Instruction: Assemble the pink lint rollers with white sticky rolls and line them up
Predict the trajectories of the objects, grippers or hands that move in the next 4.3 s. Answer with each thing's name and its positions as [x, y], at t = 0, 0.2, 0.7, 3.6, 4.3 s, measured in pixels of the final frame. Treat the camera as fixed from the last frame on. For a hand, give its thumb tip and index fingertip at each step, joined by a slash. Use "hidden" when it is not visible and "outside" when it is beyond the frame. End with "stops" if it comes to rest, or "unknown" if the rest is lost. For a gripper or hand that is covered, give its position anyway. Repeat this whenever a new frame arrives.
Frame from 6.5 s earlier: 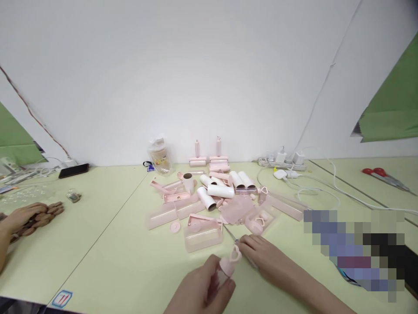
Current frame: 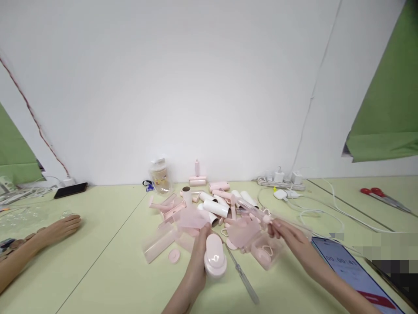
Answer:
pink lint roller frame: [215, 255] [221, 264] [234, 262] [232, 257] [239, 267]
white sticky roll: hidden hidden [228, 274] [225, 261] [233, 274]
translucent pink handle tube: [251, 212] [238, 220] [201, 243] hidden [239, 253]
left hand: [211, 225]/[223, 247] [218, 222]/[239, 230] [215, 222]/[220, 222] unknown
right hand: [275, 221]/[278, 239] [252, 230]/[254, 250] [247, 265]/[242, 242] unknown

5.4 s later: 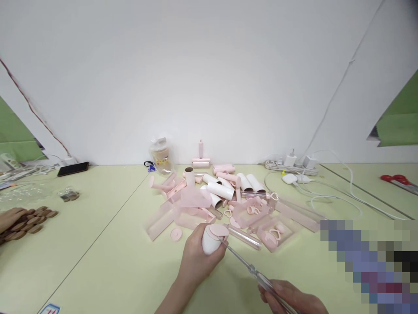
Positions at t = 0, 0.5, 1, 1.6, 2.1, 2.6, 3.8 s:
slim clear-handled screwdriver: hidden hidden [250, 261] [264, 201] [248, 186] [265, 176] [259, 194]
pink lint roller frame: [218, 232] [219, 234] [231, 228] [239, 230] [241, 220] [249, 201] hidden
white sticky roll: [210, 242] [212, 245] [223, 236] [226, 227] [228, 222] [216, 221] [235, 199]
left hand: [221, 240]/[218, 233] [222, 242]/[219, 235] [234, 236]/[227, 229] [244, 214]/[232, 207] [234, 199]/[231, 197] [211, 198]/[217, 205] [249, 212]/[245, 196]

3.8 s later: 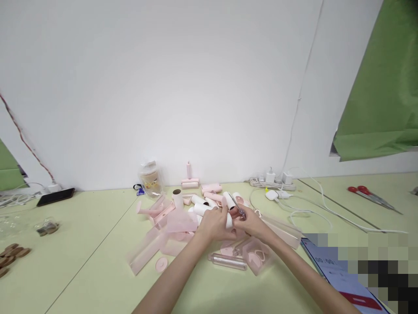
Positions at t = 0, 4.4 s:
slim clear-handled screwdriver: [240, 214] [242, 273]
translucent pink handle tube: [189, 171] [223, 274]
left hand: [233, 232]/[229, 217] [232, 272]/[231, 278]
right hand: [234, 223]/[229, 216] [220, 279]/[219, 255]

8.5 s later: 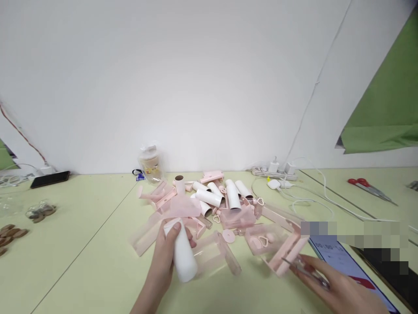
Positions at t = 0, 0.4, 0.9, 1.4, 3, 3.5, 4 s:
slim clear-handled screwdriver: [310, 275] [261, 217] [258, 218] [259, 187] hidden hidden hidden
pink lint roller frame: [287, 253] [257, 211] [255, 209] [278, 220] [278, 220] [284, 214] [288, 210]
white sticky roll: [182, 251] [210, 231] [215, 200] [220, 188] [217, 210] stops
pink roller handle with heart loop: hidden hidden hidden [304, 255] [305, 279] [237, 272] [160, 263]
left hand: [181, 220]/[180, 225] [213, 215]/[216, 213] [230, 203]/[219, 202] [227, 191]/[220, 182] [284, 263]/[282, 257] unknown
right hand: [292, 261]/[296, 261] [255, 214]/[259, 218] [257, 216]/[258, 216] [258, 189]/[251, 187] [273, 244]/[279, 248] unknown

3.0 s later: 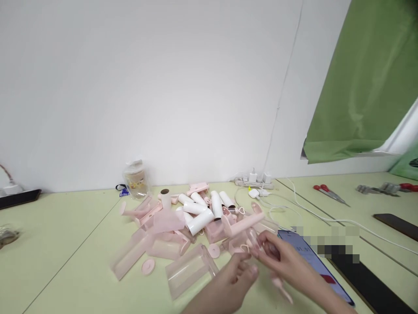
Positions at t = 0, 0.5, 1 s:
pink lint roller frame: [243, 222] [251, 219] [256, 216]
pink roller handle with heart loop: [274, 279] [214, 278] [139, 277]

